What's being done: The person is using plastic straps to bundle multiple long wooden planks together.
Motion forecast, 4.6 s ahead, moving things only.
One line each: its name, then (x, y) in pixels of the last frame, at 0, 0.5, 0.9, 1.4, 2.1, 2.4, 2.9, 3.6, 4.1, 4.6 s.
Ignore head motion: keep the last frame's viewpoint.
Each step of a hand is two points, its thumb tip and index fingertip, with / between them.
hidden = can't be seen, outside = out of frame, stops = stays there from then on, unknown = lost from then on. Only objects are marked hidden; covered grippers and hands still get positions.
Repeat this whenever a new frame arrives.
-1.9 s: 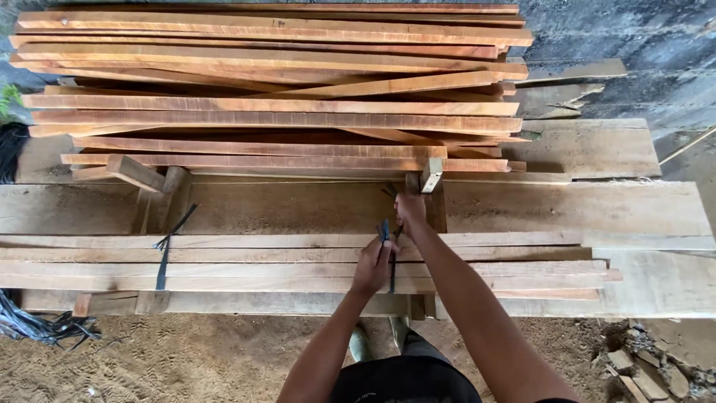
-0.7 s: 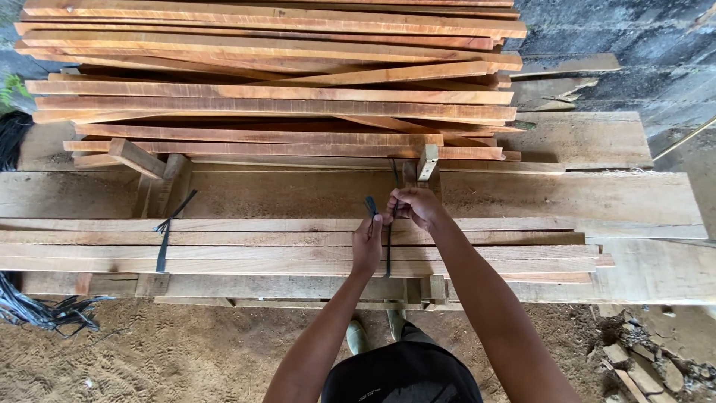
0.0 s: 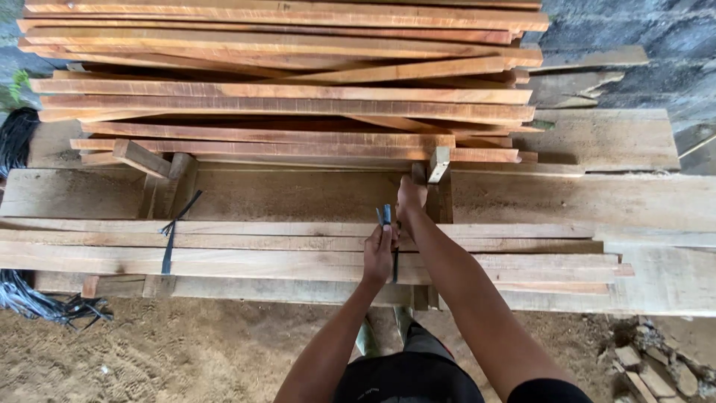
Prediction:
left hand: (385, 222)/(397, 238) (396, 229)/(401, 241) (386, 235)/(396, 250) (376, 227)/(389, 244) (369, 236)/(385, 252) (369, 233)/(384, 250) (372, 229)/(378, 246) (378, 233)/(388, 249) (380, 239)/(385, 259) (378, 238)/(386, 258)
right hand: (408, 179)/(404, 187) (397, 174)/(398, 189) (379, 191)/(382, 204) (384, 182)/(385, 198) (370, 200)/(376, 210) (373, 192)/(377, 203) (378, 181)/(380, 197) (374, 192)/(379, 203) (381, 185)/(382, 200) (373, 200)/(376, 210)

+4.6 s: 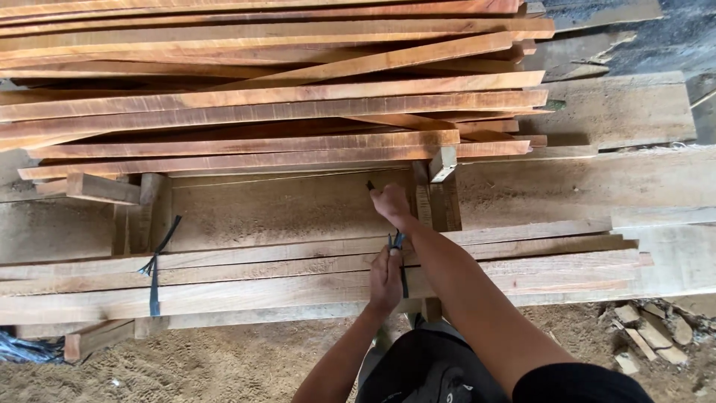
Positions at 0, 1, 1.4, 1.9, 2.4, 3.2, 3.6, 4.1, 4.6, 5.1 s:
left hand: (392, 247)/(402, 268) (380, 247)/(393, 264) (377, 246)/(392, 261) (381, 244)/(392, 261) (389, 217)/(387, 233) (383, 228)/(379, 242) (390, 216)/(392, 239) (401, 223)/(397, 223) (401, 232)/(393, 223) (400, 232)/(396, 224)
right hand: (377, 194)/(381, 205) (371, 191)/(379, 206) (366, 195)/(372, 211) (381, 183)/(386, 202) (405, 237)/(417, 244) (407, 255)/(405, 252) (404, 256)/(401, 254) (428, 225)/(425, 240) (391, 218)/(391, 231) (403, 202)/(392, 192)

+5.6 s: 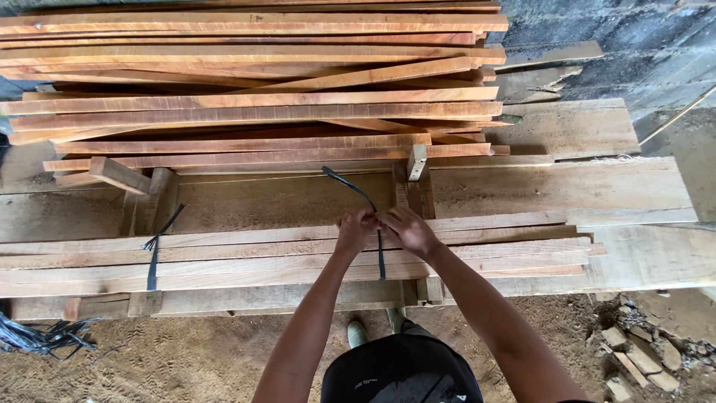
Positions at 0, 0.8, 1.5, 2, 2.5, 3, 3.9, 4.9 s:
left hand: (380, 217)/(374, 214) (366, 223)/(361, 232) (375, 223)/(365, 224) (376, 225)/(374, 221) (372, 224)/(369, 224) (371, 232)/(367, 231) (374, 228)/(372, 229) (375, 230)/(371, 236)
right hand: (384, 224)/(377, 218) (378, 224)/(382, 224) (378, 221)/(390, 226) (373, 217)/(384, 227) (372, 212)/(381, 222) (376, 209)/(378, 205) (377, 190)/(385, 195) (374, 194)/(388, 199)

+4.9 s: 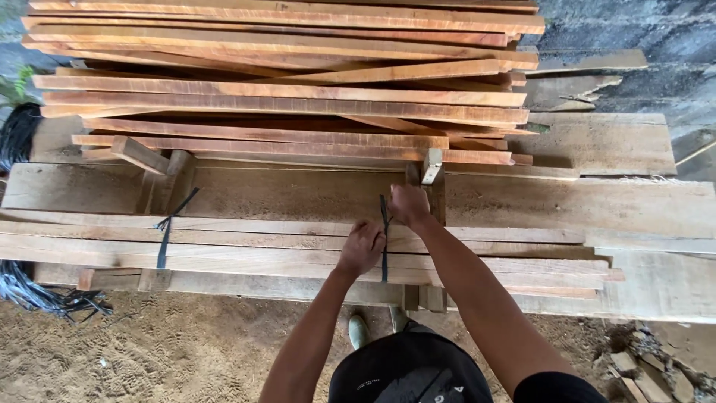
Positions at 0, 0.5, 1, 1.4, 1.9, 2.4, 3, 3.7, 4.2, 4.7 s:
bundle of pale wooden planks: (283, 249) (283, 249) (273, 250) (293, 251) (293, 238) (293, 238) (293, 238) (298, 237) (298, 222) (299, 198)
black plastic strap: (385, 235) (385, 253) (383, 255) (391, 248) (402, 238) (402, 238) (402, 238) (409, 242) (411, 225) (413, 207)
left hand: (384, 232)/(380, 238) (348, 215)/(340, 226) (345, 217)/(337, 227) (300, 225)/(297, 225) (226, 233)/(217, 209) (271, 276)/(262, 227) (223, 255)/(239, 223) (223, 252)/(243, 224) (217, 241)/(247, 200) (224, 214)/(219, 172)
right hand: (387, 195)/(401, 201) (363, 204)/(380, 226) (373, 220)/(379, 219) (378, 205)/(386, 210) (360, 230)/(377, 203) (279, 271)/(290, 225) (358, 268)/(341, 226) (375, 267)/(360, 225) (380, 248)/(378, 207) (371, 227)/(386, 181)

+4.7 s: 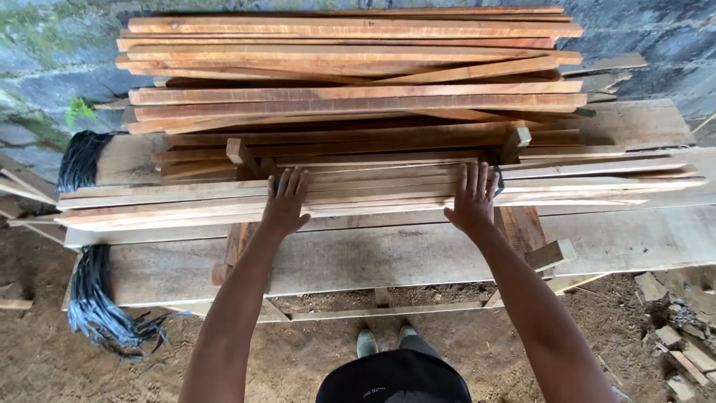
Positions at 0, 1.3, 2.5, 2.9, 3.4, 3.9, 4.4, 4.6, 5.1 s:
left hand: (307, 215)/(306, 173) (340, 206)/(315, 181) (364, 211)/(343, 181) (403, 210)/(389, 181) (413, 212)/(395, 181) (409, 212)/(394, 182) (469, 211)/(453, 176) (497, 209)/(486, 175) (495, 205)/(484, 177)
right hand: (448, 212)/(464, 165) (417, 201)/(439, 178) (414, 205)/(436, 179) (414, 209)/(430, 181) (519, 203)/(520, 166) (520, 198)/(536, 173) (520, 198)/(540, 175) (518, 201)/(536, 175) (554, 201)/(555, 169)

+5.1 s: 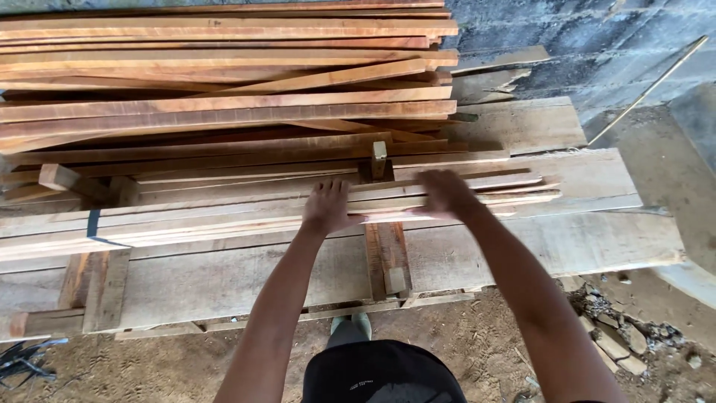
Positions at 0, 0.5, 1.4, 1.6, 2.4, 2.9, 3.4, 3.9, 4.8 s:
bundle of pale wooden planks: (218, 221) (218, 220) (226, 213) (227, 212) (233, 215) (229, 217) (223, 223) (220, 223) (214, 224)
left hand: (359, 217)/(344, 189) (359, 223)/(343, 192) (403, 221)/(389, 189) (419, 219)/(400, 183) (430, 217)/(421, 181) (431, 216)/(420, 183) (425, 221)/(417, 185) (385, 223)/(398, 186) (341, 231)/(326, 204)
right hand: (413, 213)/(417, 178) (428, 206)/(439, 184) (416, 210)/(439, 179) (453, 189)/(485, 181) (516, 215)/(486, 208) (504, 198)/(477, 199) (512, 203)/(488, 211) (420, 200)/(434, 183) (426, 226)/(437, 192)

